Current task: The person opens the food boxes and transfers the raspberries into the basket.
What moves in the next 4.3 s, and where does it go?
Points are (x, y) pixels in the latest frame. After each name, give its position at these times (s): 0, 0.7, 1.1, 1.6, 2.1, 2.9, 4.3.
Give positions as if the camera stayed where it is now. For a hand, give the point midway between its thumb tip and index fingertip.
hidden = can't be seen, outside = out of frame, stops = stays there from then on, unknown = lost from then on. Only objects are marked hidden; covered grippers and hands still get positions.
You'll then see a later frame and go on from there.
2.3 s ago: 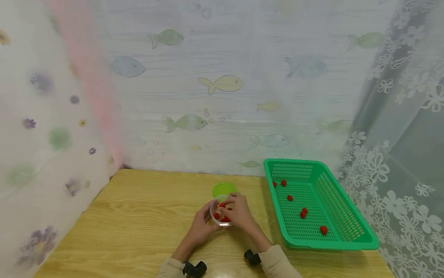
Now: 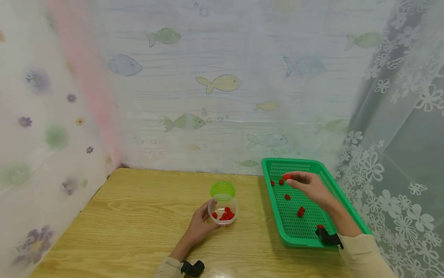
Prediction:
red raspberry: (287, 177) (295, 175) (294, 209) stops
right hand: (284, 179) (291, 177) (294, 173) (269, 182) (225, 208) (219, 216) (217, 214)

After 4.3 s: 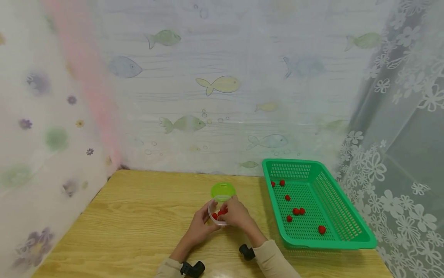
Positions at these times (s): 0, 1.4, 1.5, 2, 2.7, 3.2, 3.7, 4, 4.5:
red raspberry: (223, 211) (222, 194) (223, 192) (228, 189) (250, 181) (269, 173) (283, 171) (287, 171) (279, 184)
right hand: (218, 216) (218, 196) (219, 194) (225, 190) (246, 184) (267, 177) (279, 175) (283, 174) (284, 174)

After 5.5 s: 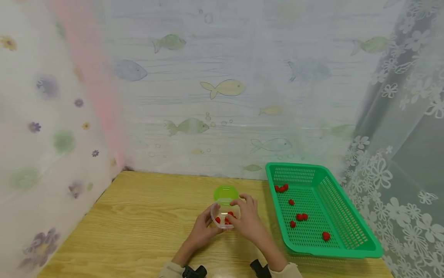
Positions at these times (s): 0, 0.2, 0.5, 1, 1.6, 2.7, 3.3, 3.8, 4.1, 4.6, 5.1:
red raspberry: hidden hidden hidden hidden hidden hidden (223, 211) (227, 200) (228, 200) (243, 196) (274, 191)
right hand: (227, 211) (225, 213) (220, 213) (217, 218) (223, 221) (221, 222) (220, 213) (221, 202) (221, 201) (234, 198) (266, 191)

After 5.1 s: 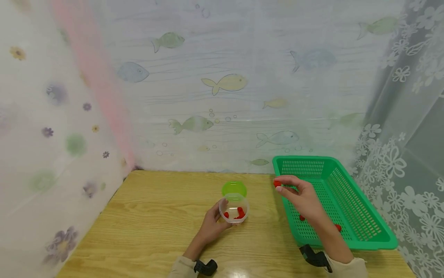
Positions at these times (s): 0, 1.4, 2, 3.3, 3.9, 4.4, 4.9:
red raspberry: (277, 184) (303, 168) (304, 215) stops
right hand: (273, 184) (298, 171) (300, 171) (240, 206) (229, 206) (230, 217) (233, 220)

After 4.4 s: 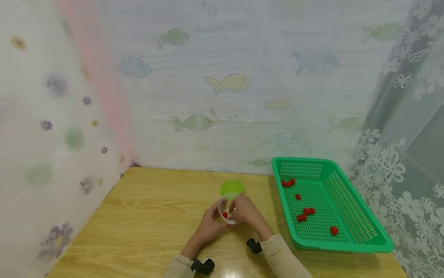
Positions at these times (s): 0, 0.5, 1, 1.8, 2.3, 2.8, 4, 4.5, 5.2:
red raspberry: hidden hidden hidden (231, 210) (230, 204) (233, 198) (263, 191) (287, 178) (298, 170)
right hand: (227, 216) (230, 219) (231, 221) (228, 215) (227, 208) (230, 200) (261, 195) (284, 180) (295, 172)

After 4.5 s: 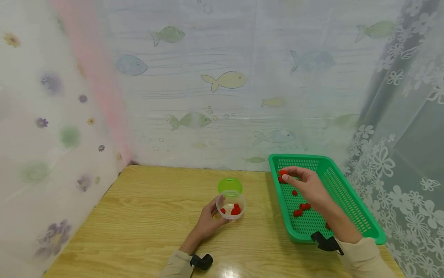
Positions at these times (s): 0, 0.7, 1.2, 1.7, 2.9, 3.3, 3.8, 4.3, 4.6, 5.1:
red raspberry: (283, 174) (294, 166) (296, 167) (290, 188) stops
right hand: (280, 175) (291, 168) (293, 169) (289, 168) (227, 204) (231, 212) (231, 213) (229, 212) (225, 205) (225, 201)

